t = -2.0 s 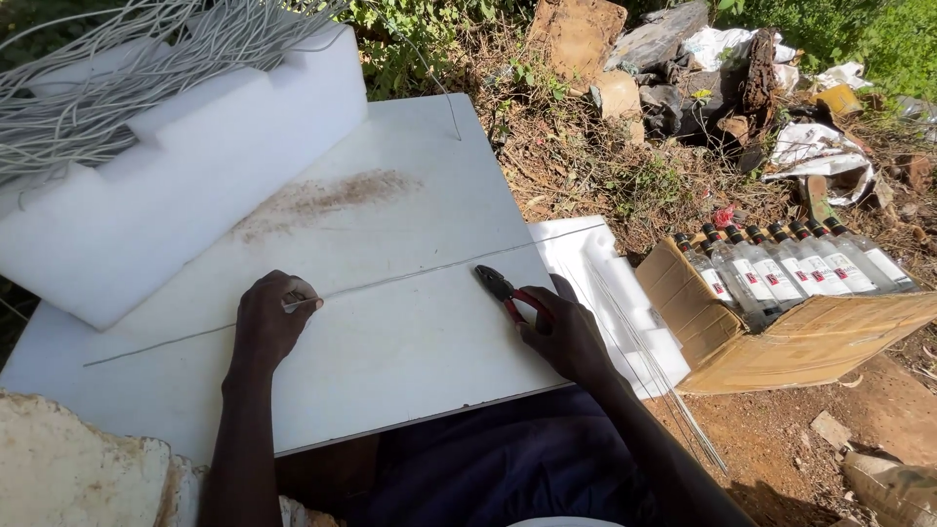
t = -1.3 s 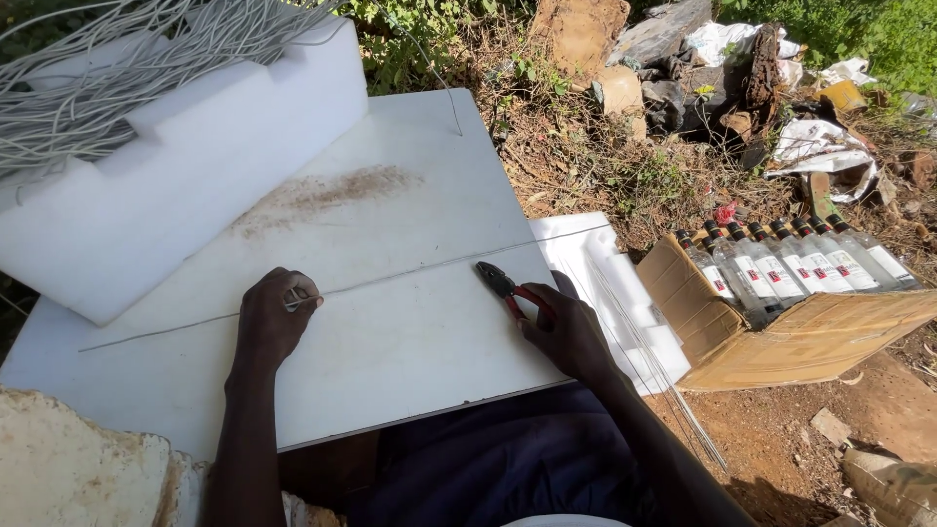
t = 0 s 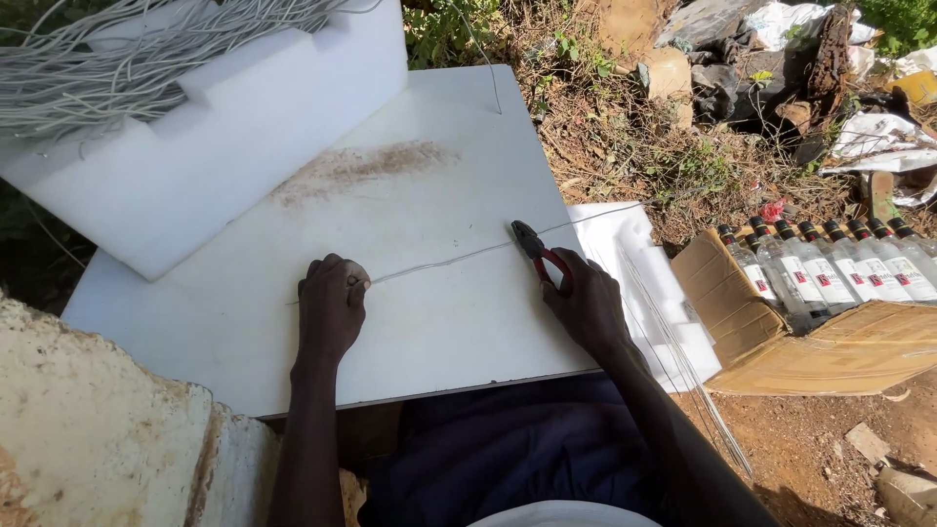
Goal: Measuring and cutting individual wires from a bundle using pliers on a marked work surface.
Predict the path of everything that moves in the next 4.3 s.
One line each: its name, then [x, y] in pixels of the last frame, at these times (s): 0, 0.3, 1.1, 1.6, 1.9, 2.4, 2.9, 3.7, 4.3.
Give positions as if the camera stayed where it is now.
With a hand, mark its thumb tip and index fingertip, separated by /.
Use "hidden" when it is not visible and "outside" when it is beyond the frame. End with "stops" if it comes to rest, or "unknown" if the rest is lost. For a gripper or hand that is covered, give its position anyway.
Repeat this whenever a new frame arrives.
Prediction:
red-handled pliers: [539, 253] [538, 252] [500, 266] [489, 266] [496, 297] [512, 294] [529, 277] [501, 252] [503, 263]
thin grey wire: [466, 256] [462, 256] [465, 256] [464, 257] [472, 255] [490, 257] [489, 253] [477, 249] [477, 250]
left hand: [363, 282]/[365, 281] [365, 285]/[369, 288] [386, 283]/[379, 297] [387, 282]/[386, 293] [388, 283]/[385, 294] [388, 288]/[385, 295] [387, 293]/[393, 295] [412, 274]/[417, 282] [413, 275]/[413, 287]
right hand: [546, 287]/[549, 254] [542, 286]/[548, 252] [518, 298]/[512, 265] [512, 299]/[501, 259] [515, 332]/[510, 291] [521, 331]/[520, 292] [536, 318]/[540, 281] [517, 293]/[514, 252] [522, 297]/[511, 260]

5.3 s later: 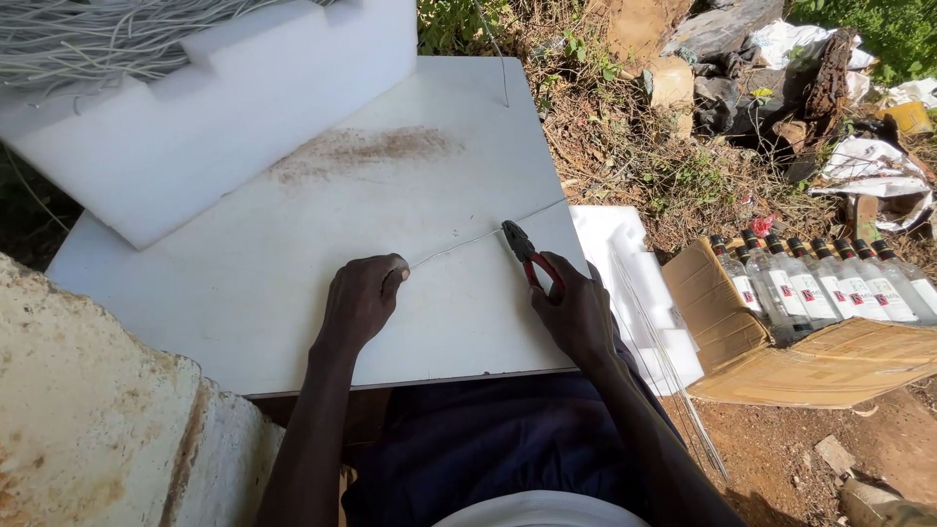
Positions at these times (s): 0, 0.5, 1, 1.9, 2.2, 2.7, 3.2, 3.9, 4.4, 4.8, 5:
red-handled pliers: [529, 255] [536, 255] [518, 236] [514, 253] [519, 252] [500, 245] [491, 261] [528, 250] [519, 230] [521, 267] [522, 267]
thin grey wire: [480, 236] [485, 235] [483, 237] [482, 237] [485, 235] [488, 238] [493, 233] [495, 231] stops
left hand: [399, 270]/[402, 278] [403, 270]/[402, 287] [404, 272]/[404, 287] [405, 273]/[406, 281] [409, 271]/[411, 275] [425, 264]/[431, 266] [427, 262]/[428, 271] [429, 263]/[431, 267] [428, 261]/[427, 273] stops
right hand: [533, 293]/[539, 257] [543, 289]/[546, 256] [531, 276]/[528, 237] [526, 291]/[523, 258] [526, 292]/[534, 273] [517, 286]/[515, 250] [516, 286]/[504, 247] [535, 289]/[535, 248] [534, 269]/[526, 230] [531, 303]/[534, 261] [532, 304]/[537, 266]

